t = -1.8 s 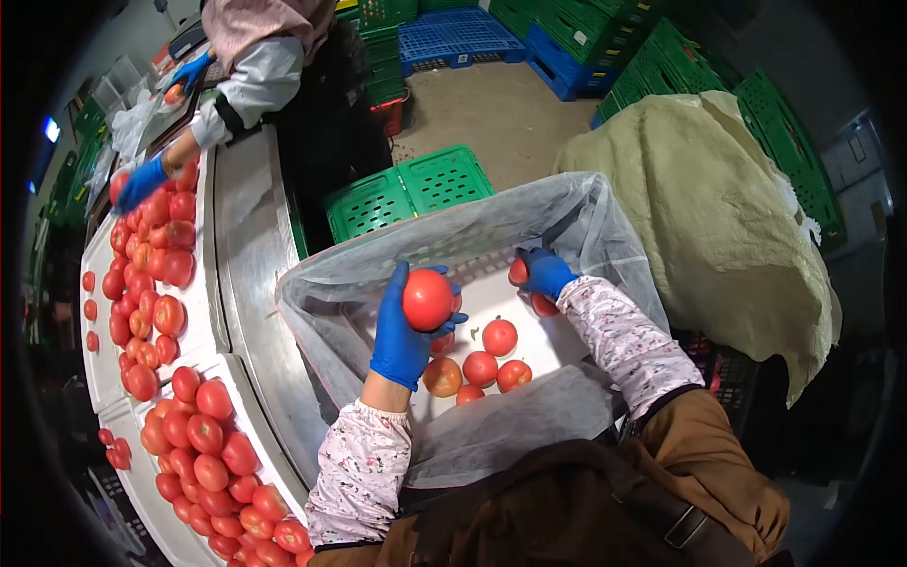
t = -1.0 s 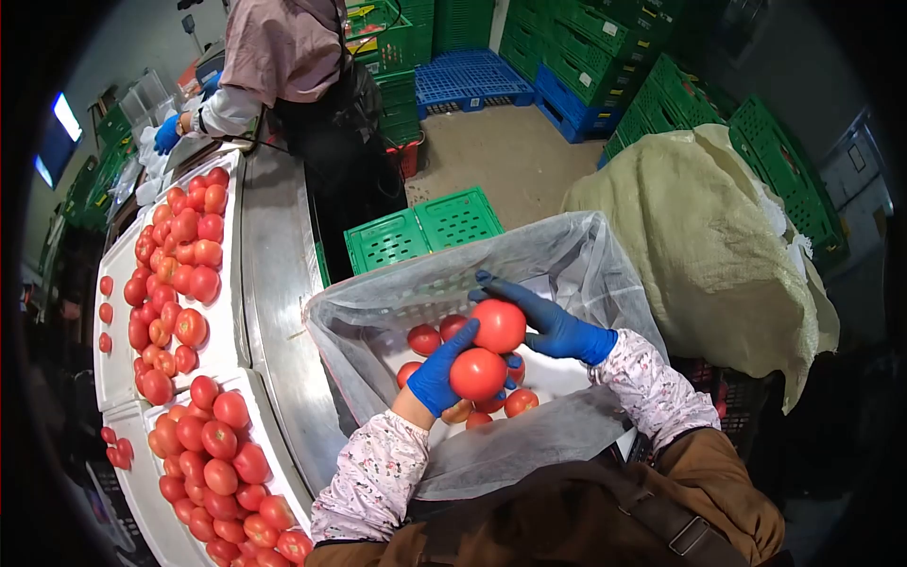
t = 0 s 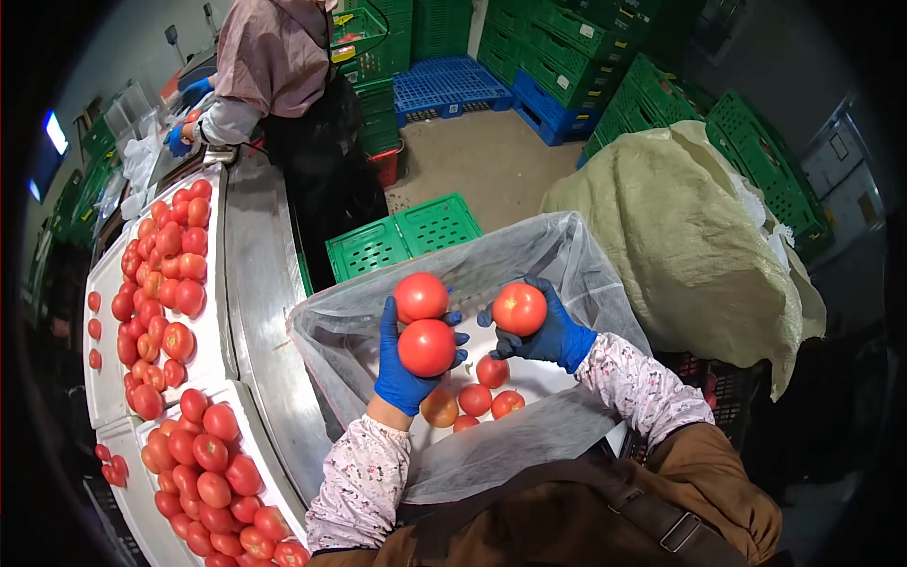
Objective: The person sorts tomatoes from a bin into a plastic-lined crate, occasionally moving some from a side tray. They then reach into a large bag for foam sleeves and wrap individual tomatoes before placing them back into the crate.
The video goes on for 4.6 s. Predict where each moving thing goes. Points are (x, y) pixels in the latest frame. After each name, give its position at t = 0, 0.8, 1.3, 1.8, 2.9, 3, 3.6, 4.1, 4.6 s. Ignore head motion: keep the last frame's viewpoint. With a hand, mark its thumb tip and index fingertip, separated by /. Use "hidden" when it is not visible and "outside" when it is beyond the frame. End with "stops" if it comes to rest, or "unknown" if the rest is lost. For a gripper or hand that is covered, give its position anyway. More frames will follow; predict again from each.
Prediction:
large red tomato: (427, 347) (429, 347) (357, 363) (153, 364) hidden hidden hidden hidden hidden
red tomato: (421, 298) (422, 297) (322, 311) (153, 340) hidden hidden hidden hidden hidden
red tomato: (519, 309) (509, 301) (394, 303) (179, 343) (196, 343) stops
red tomato: (434, 335) (434, 335) (434, 335) (434, 335) (472, 326) (456, 337) (398, 328) (403, 340) (424, 361)
orange-red tomato: (492, 370) (492, 370) (492, 370) (492, 370) (492, 370) (492, 370) (481, 343) (480, 316) (423, 310)
left hand: (383, 301)/(443, 295) (398, 308)/(444, 298) (357, 344)/(351, 294) (167, 353)/(144, 360) (451, 329)/(442, 300) (473, 334)/(455, 296) (407, 325)/(406, 303) (390, 315)/(412, 308) (391, 309)/(438, 314)
right hand: (531, 274)/(490, 305) (510, 301)/(483, 307) (442, 337)/(404, 263) (534, 336)/(508, 299) (478, 291)/(450, 318) (468, 294)/(446, 323) (477, 325)/(463, 336) (497, 289)/(458, 308) (435, 338)/(398, 244)

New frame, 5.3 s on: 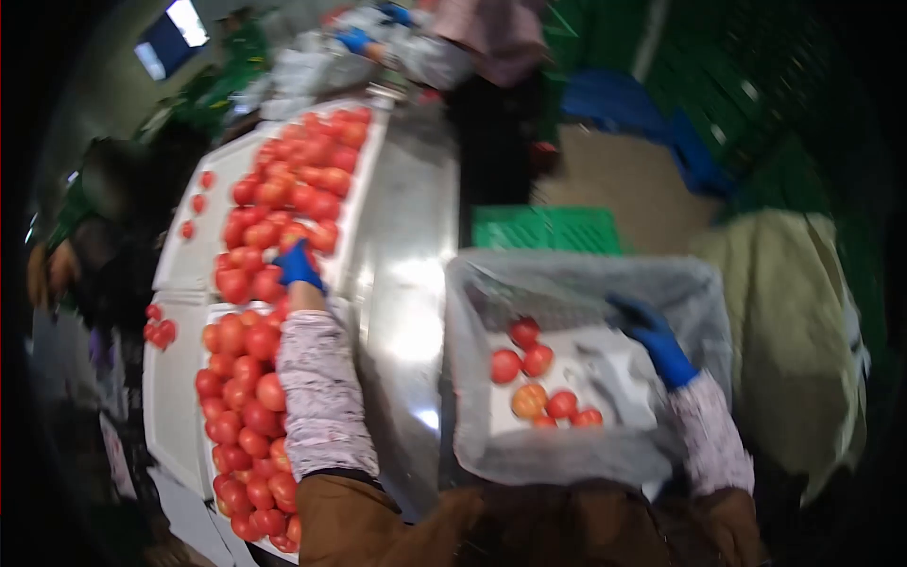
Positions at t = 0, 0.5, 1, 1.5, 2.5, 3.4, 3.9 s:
red tomato with yellowish top: (537, 360) (534, 357) (562, 313) (510, 294) (530, 326) (271, 279) hidden
red tomato: (524, 332) (524, 332) (528, 331) (531, 330) (590, 289) (290, 269) hidden
left hand: (304, 235)/(292, 242) (532, 301)/(531, 282) (579, 333)/(566, 281) (486, 269)/(524, 268) (521, 285)/(556, 297) (251, 268)/(262, 265) (474, 296)/(487, 279)
right hand: (625, 334)/(615, 301) (532, 369)/(541, 339) (585, 291)/(555, 320) (522, 335)/(519, 323) (609, 274)/(584, 269) (573, 338)/(565, 323) (514, 353)/(507, 340)

